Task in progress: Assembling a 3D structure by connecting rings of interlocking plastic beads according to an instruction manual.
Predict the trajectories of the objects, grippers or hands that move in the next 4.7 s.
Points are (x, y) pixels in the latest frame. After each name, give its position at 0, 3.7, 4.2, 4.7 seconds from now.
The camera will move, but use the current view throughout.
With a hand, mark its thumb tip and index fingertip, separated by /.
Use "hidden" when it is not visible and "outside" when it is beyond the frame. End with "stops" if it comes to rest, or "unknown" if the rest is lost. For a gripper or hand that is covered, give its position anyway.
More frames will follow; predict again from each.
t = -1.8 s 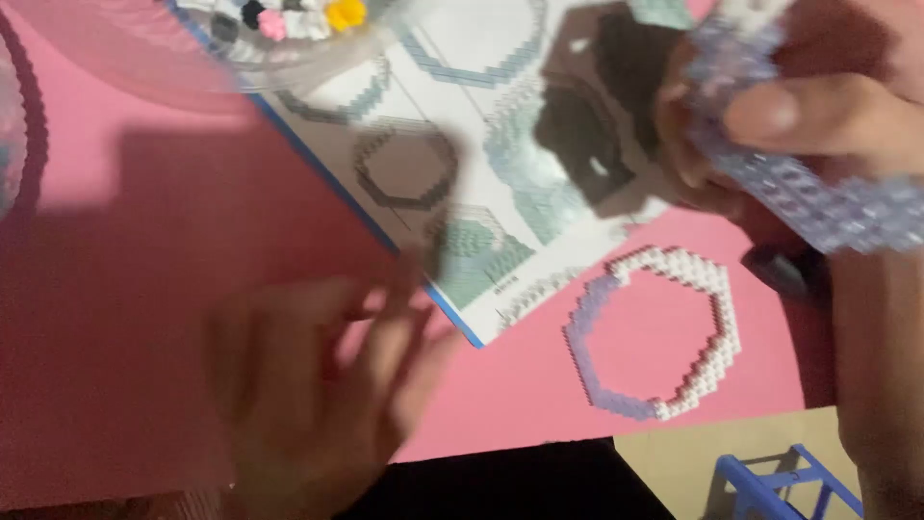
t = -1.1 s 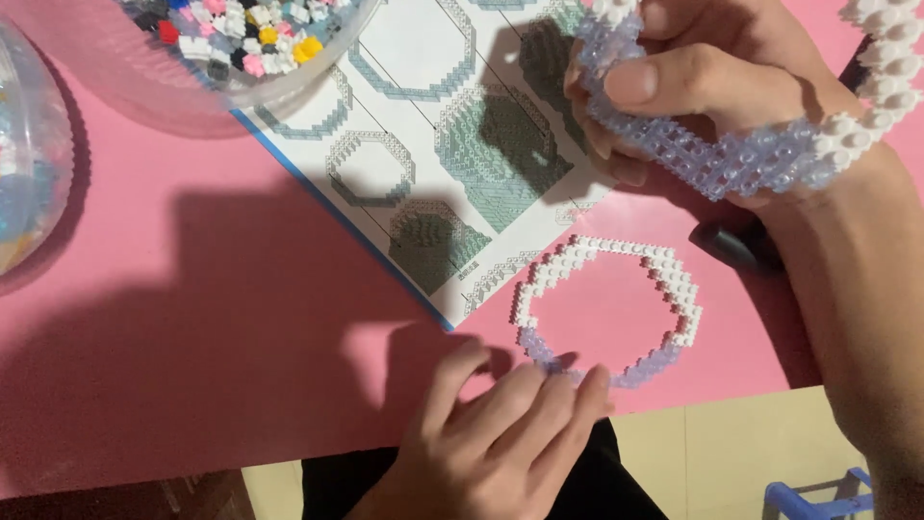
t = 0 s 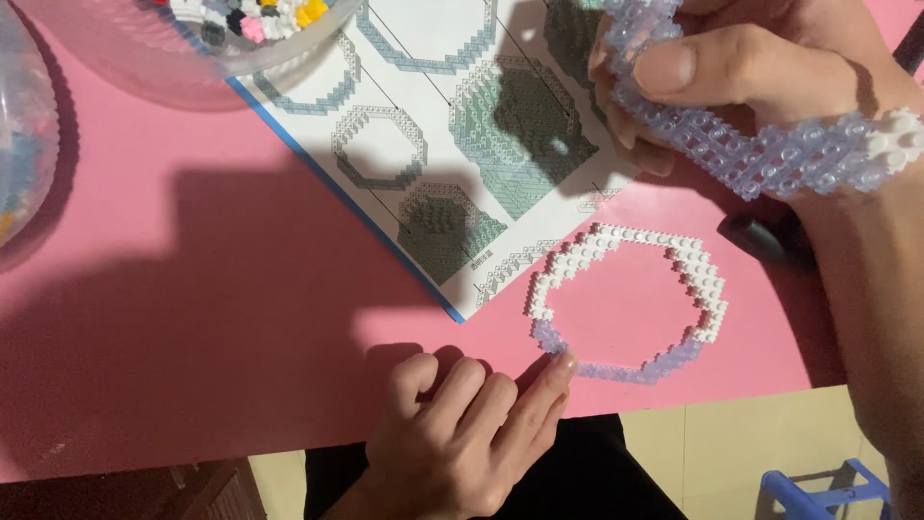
left hand: (562, 377)/(564, 351) (465, 358)/(566, 333) (523, 371)/(552, 325) (542, 389)/(576, 366)

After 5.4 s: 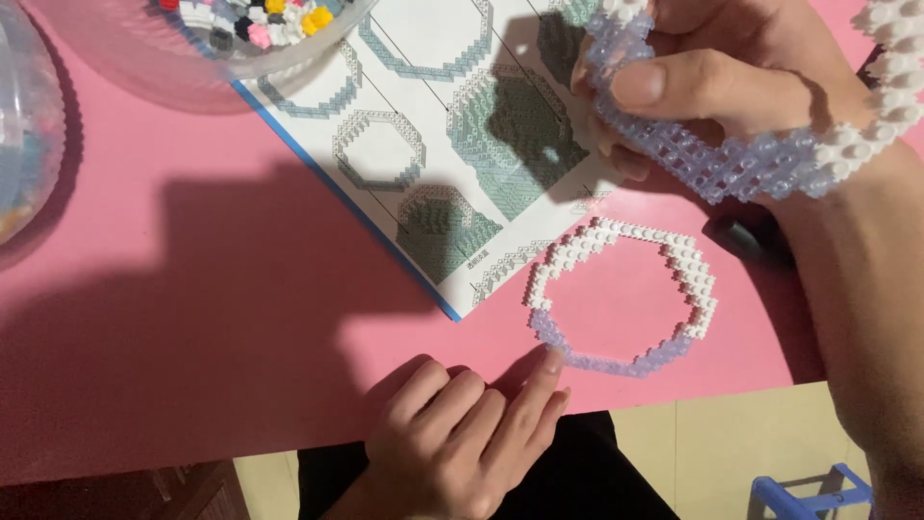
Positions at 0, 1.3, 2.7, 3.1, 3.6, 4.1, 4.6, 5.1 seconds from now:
thin white and blue bead ring: (621, 296) (589, 350) (692, 216) (689, 203) (715, 211) (744, 193) (709, 199) (705, 217)
layered white and blue bead ring structure: (758, 79) (765, 51) (693, 207) (674, 219) (694, 220) (691, 218) (683, 228) (681, 234)
left hand: (565, 390)/(549, 348) (537, 324)/(524, 312) (527, 152)/(535, 91) (548, 156)/(540, 130) (580, 162)/(566, 129) (556, 125)/(577, 67) (556, 125)/(591, 65) (552, 145)/(586, 85)
right hand: (628, 91)/(613, 77) (626, 77)/(655, 92) (590, 280)/(568, 281) (589, 272)/(550, 232) (586, 278)/(510, 232) (603, 275)/(538, 222) (596, 288)/(531, 244) (598, 317)/(525, 237)

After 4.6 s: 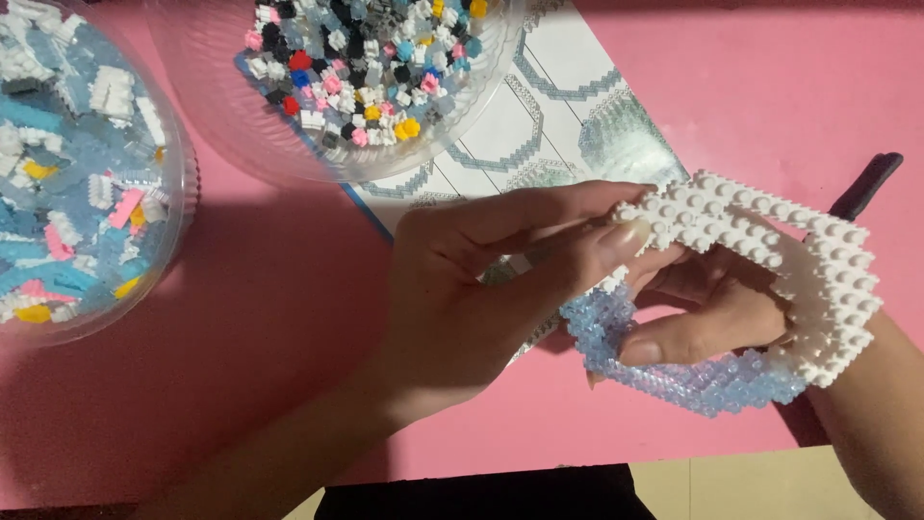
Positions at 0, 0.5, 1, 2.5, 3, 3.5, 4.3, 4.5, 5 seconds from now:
thin white and blue bead ring: (725, 292) (722, 299) (723, 311) hidden hidden (761, 281) (724, 304) (715, 305) (709, 305)
layered white and blue bead ring structure: (703, 306) (701, 310) (704, 320) hidden hidden (745, 296) (710, 313) (701, 316) (696, 316)
left hand: (608, 237)/(633, 189) (603, 249)/(629, 203) (629, 265)/(649, 226) (480, 349)/(464, 310) (482, 352)/(467, 319) (547, 371)/(545, 304) (596, 322)/(577, 316) (589, 321)/(573, 313) (595, 340)/(583, 333)
right hand: (628, 352)/(570, 309) (630, 377)/(564, 301) (624, 396)/(564, 336) unknown

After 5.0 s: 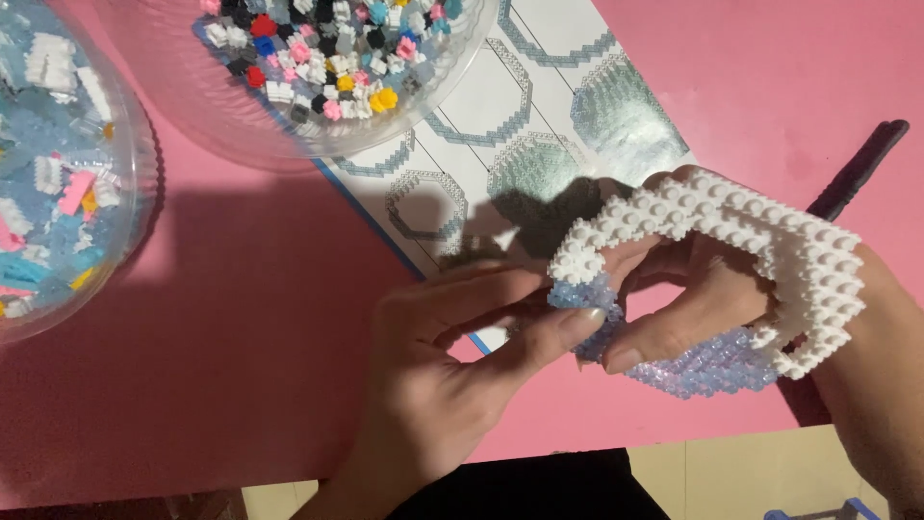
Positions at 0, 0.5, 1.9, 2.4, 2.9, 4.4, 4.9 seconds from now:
thin white and blue bead ring: (710, 279) (714, 274) (689, 333) (702, 345) (661, 212) (608, 228) (603, 221)
layered white and blue bead ring structure: (696, 292) (700, 288) (663, 251) (671, 246) (637, 194) (603, 228) (595, 230)
left hand: (588, 320)/(575, 312) (577, 309)/(556, 323) (444, 419)/(454, 324) unknown
right hand: (613, 366)/(580, 336) (624, 364)/(582, 329) (812, 165)/(804, 164) (765, 249)/(765, 243) (654, 277)/(658, 197) (575, 309)/(579, 257) (580, 314)/(577, 265)

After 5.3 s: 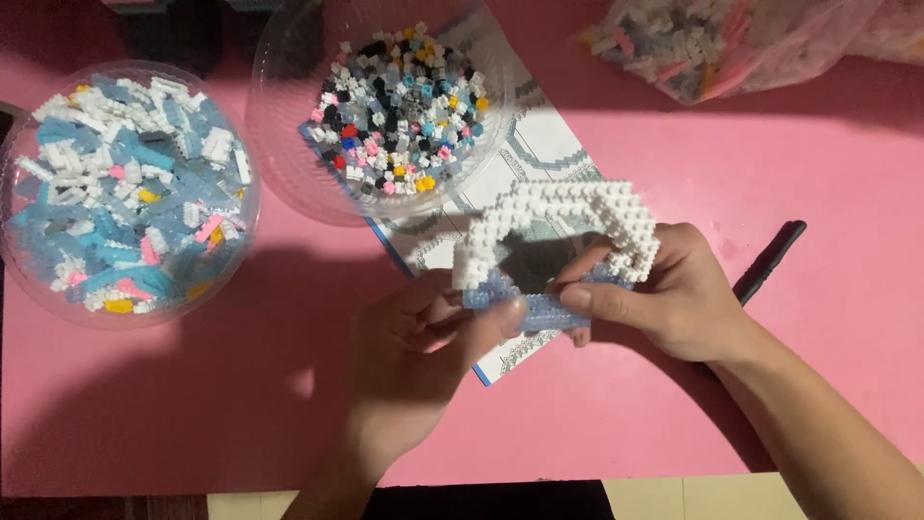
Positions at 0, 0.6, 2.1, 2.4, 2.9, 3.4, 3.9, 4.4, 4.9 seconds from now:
thin white and blue bead ring: (556, 253) (528, 258) (529, 387) (522, 352) (526, 342) (512, 316) (520, 318) (525, 307) (506, 292)
layered white and blue bead ring structure: (552, 261) (534, 267) (528, 368) (523, 356) (529, 348) (515, 324) (523, 325) (527, 314) (509, 301)
left hand: (509, 304)/(501, 312) (466, 269)/(439, 315) (545, 398)/(515, 357) (491, 327)/(507, 343) (492, 277)/(497, 362) (468, 255)/(472, 344) (481, 257)/(507, 308) (479, 264)/(510, 306) (450, 252)/(485, 306)
right hand: (569, 300)/(559, 296) (606, 225)/(597, 268) (564, 379)/(553, 341) (562, 326)/(547, 311) (556, 277)/(556, 329) (559, 273)/(539, 311) (553, 266)/(541, 296) (558, 253)/(553, 285) (562, 264)/(551, 291)

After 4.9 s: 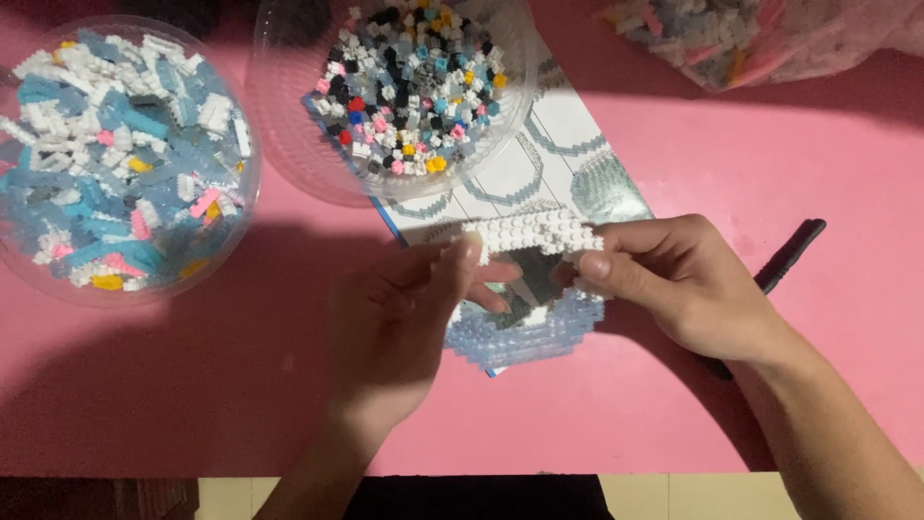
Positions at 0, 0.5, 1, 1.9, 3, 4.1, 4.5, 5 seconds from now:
thin white and blue bead ring: (523, 286) (519, 261) (522, 260) (528, 297) (552, 273) (542, 366) (536, 386) (536, 390)
layered white and blue bead ring structure: (525, 295) (523, 269) (522, 267) (530, 306) (555, 281) (534, 351) (530, 374) (530, 380)
left hand: (468, 242)/(500, 299) (449, 248)/(488, 277) (455, 231)/(468, 291) (483, 245)/(501, 252) (487, 272)/(503, 289) (549, 351)/(554, 341) (581, 407)/(552, 361) (540, 389)/(557, 370)
right hand: (583, 259)/(568, 286) (591, 244)/(569, 257) (587, 252)/(567, 267) (576, 257)/(555, 278) (612, 219)/(599, 245) (585, 378)/(587, 340) (590, 403)/(592, 368) (588, 406)/(589, 373)

